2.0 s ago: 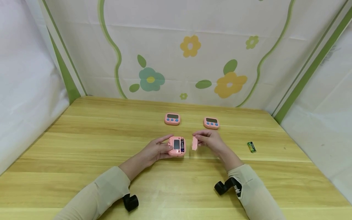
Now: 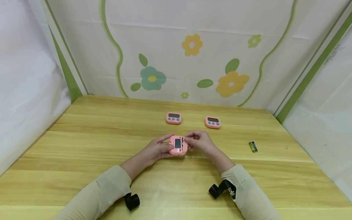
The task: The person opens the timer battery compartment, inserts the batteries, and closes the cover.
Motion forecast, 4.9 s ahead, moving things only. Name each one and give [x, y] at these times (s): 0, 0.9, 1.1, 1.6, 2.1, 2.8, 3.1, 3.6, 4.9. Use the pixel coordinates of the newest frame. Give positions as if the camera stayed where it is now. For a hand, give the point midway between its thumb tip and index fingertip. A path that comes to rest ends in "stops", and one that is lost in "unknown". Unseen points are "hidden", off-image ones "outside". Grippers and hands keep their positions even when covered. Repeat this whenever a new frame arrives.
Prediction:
right hand: [185, 140] [184, 140] [184, 140] [182, 140] [181, 141] [181, 138] [183, 137] [182, 137] [176, 143]

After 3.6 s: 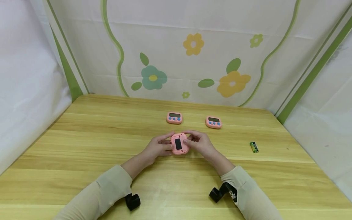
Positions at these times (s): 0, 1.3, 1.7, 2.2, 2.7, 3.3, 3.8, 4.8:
pink digital timer: [179, 144] [177, 142] [179, 142] [179, 141] [180, 141] [179, 141] [178, 141] [148, 115]
left hand: [174, 141] [175, 141] [175, 140] [176, 140] [176, 141] [176, 142] [175, 141] [146, 115]
right hand: [183, 137] [177, 143] [177, 142] [180, 142] [181, 142] [180, 141] [180, 142] [183, 140]

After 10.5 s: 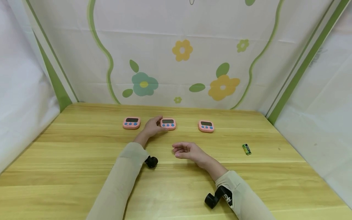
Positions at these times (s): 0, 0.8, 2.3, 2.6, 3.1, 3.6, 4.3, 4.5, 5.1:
pink digital timer: [168, 124] [168, 124] [169, 134] [168, 138] [170, 142] stops
left hand: [164, 123] [165, 124] [166, 133] [165, 138] [167, 143] [167, 144] [165, 142] stops
right hand: [174, 152] [173, 152] [175, 150] [175, 148] [175, 143] [175, 144] [175, 144] [175, 146] [177, 140]

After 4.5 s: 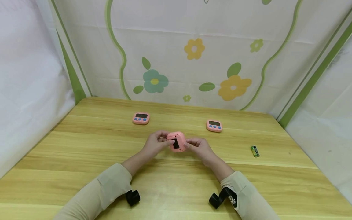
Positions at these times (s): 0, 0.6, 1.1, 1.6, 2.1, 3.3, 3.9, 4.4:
pink digital timer: [177, 142] [178, 142] [179, 144] [180, 148] [180, 149] [179, 146] stops
pink battery cover: hidden [184, 142] [185, 145] [186, 148] [186, 149] [188, 146] [194, 141] [207, 139]
left hand: [172, 139] [172, 137] [174, 141] [175, 145] [176, 147] [174, 145] stops
right hand: [183, 144] [185, 138] [184, 140] [184, 143] [184, 145] [186, 142] [198, 136] [212, 137]

